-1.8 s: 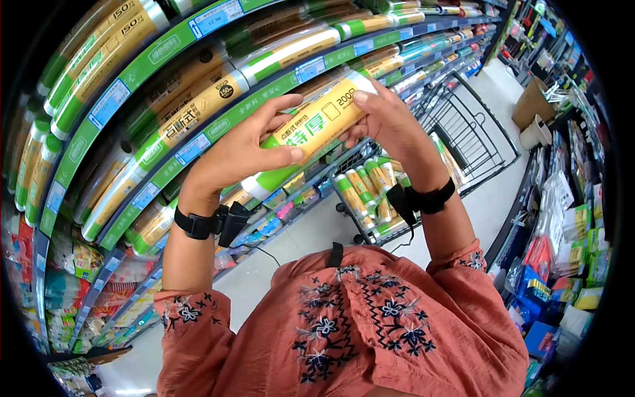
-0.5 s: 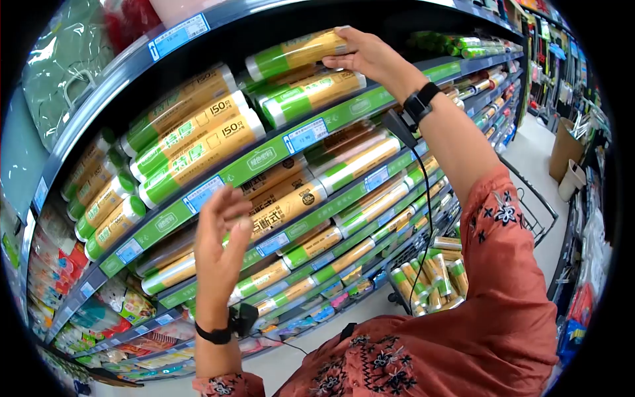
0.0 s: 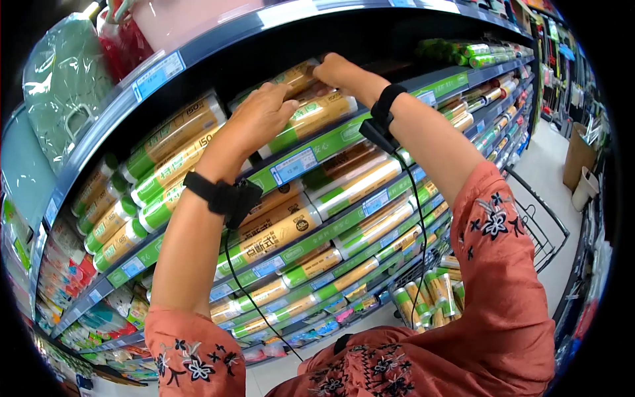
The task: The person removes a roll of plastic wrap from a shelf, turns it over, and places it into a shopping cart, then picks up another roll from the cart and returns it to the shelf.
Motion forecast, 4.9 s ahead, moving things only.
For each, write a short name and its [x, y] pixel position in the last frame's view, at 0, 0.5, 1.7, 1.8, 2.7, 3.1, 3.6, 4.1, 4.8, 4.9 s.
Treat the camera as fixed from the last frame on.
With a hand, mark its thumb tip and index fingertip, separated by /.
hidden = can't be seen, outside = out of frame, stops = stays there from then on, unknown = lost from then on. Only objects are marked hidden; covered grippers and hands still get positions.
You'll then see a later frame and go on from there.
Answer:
green and yellow plastic wrap roll: hidden hidden [464, 300] [464, 300] [469, 297] [461, 301] [466, 287] [466, 253] [412, 255] [411, 255]
left hand: [296, 102]/[289, 90] [298, 95]/[281, 104] unknown

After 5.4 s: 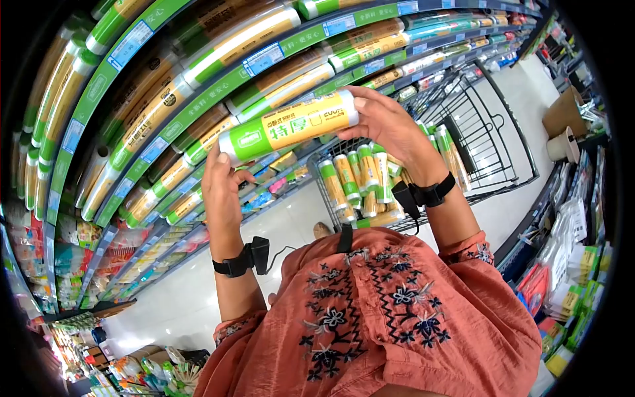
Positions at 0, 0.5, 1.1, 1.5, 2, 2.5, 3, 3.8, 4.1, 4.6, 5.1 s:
green and yellow plastic wrap roll: [290, 126] [274, 122] [249, 97] [217, 66] [196, 55] outside hidden outside outside outside hidden
left hand: [222, 154]/[226, 135] [207, 161]/[206, 142] [177, 154]/[181, 138] [138, 136]/[148, 123] [113, 130]/[126, 113] [48, 91]/[64, 69] unknown
right hand: [358, 100]/[341, 94] [345, 97]/[329, 78] [330, 60]/[321, 62] [307, 32]/[300, 23] [287, 4]/outside outside unknown

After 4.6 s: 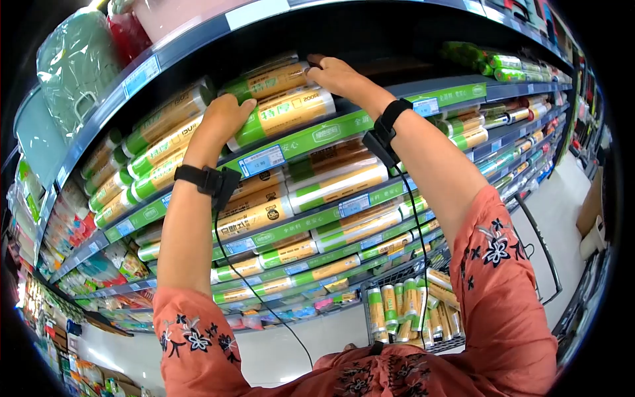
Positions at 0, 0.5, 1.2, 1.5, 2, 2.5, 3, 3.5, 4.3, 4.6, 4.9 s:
green and yellow plastic wrap roll: [411, 298] [411, 298] [411, 298] [413, 297] [413, 297] [422, 292] [409, 294] [392, 282] [387, 285] stops
left hand: [256, 100]/[231, 112] [306, 201]/[298, 176] [387, 307]/[382, 300] [384, 316]/[375, 312] [373, 320]/[365, 319] [382, 284]/[378, 282] [376, 279]/[381, 286] [351, 273]/[361, 283] [347, 279]/[354, 273] stops
right hand: [309, 71]/[313, 62] [440, 157]/[427, 142] [430, 306]/[431, 307] [410, 309]/[417, 306] [406, 302]/[410, 306] [449, 291]/[438, 300] [447, 282]/[428, 296] [434, 278]/[425, 272] [431, 280]/[423, 271] stops

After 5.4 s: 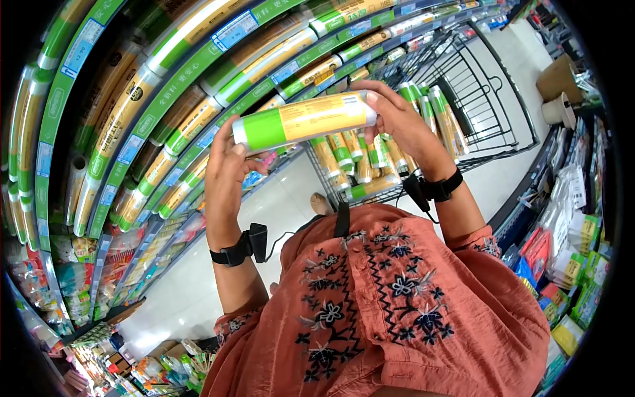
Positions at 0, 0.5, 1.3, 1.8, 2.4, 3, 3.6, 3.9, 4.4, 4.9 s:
green and yellow plastic wrap roll: [304, 119] [295, 123] [290, 122] [289, 112] [219, 46] hidden hidden hidden hidden hidden
left hand: [237, 141]/[240, 118] [221, 133]/[247, 142] [220, 125]/[247, 132] [216, 124]/[244, 129] [143, 105]/[165, 84] unknown
right hand: [370, 96]/[354, 94] [358, 96]/[345, 103] [344, 89]/[340, 112] [347, 77]/[345, 107] [331, 8]/outside unknown

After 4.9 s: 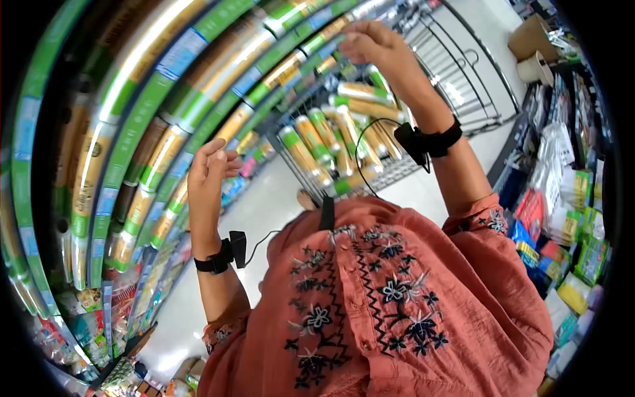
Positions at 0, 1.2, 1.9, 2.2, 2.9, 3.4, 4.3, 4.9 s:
green and yellow plastic wrap roll: [299, 151] [298, 150] [321, 129] [315, 109] [271, 122] [257, 123] [246, 129] [248, 139]
left hand: [219, 152]/[222, 142] [243, 189]/[248, 188] [241, 160]/[243, 155] [245, 133]/[246, 119] [202, 176]/[198, 142] [188, 186]/[185, 154] [177, 199]/[177, 166] [180, 205]/[180, 172]
right hand: [352, 38]/[343, 34] [304, 173]/[314, 159] [350, 132]/[347, 123] [372, 118]/[358, 91] [347, 124]/[325, 75] [340, 112]/[315, 65] [331, 111]/[302, 69] [332, 125]/[306, 78]

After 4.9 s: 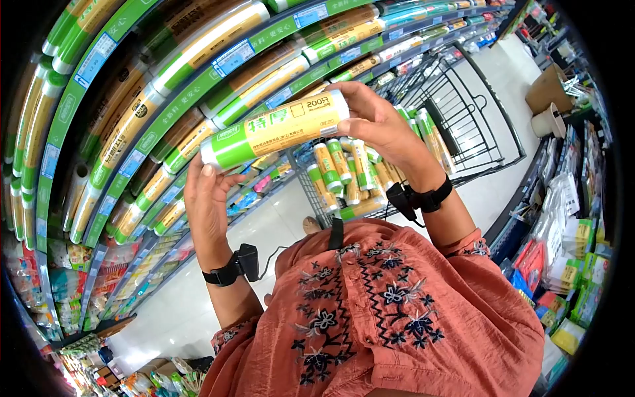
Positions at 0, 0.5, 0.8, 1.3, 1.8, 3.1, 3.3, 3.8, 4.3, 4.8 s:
green and yellow plastic wrap roll: [275, 130] [284, 128] [288, 126] [284, 126] [245, 100] hidden hidden hidden hidden hidden
left hand: [208, 165]/[213, 144] [215, 161]/[219, 139] [218, 159]/[221, 137] [213, 163]/[214, 140] [178, 156]/[176, 140] unknown
right hand: [341, 123]/[328, 91] [351, 123]/[338, 90] [355, 121]/[340, 90] [354, 120]/[337, 87] [334, 85]/[322, 44] unknown

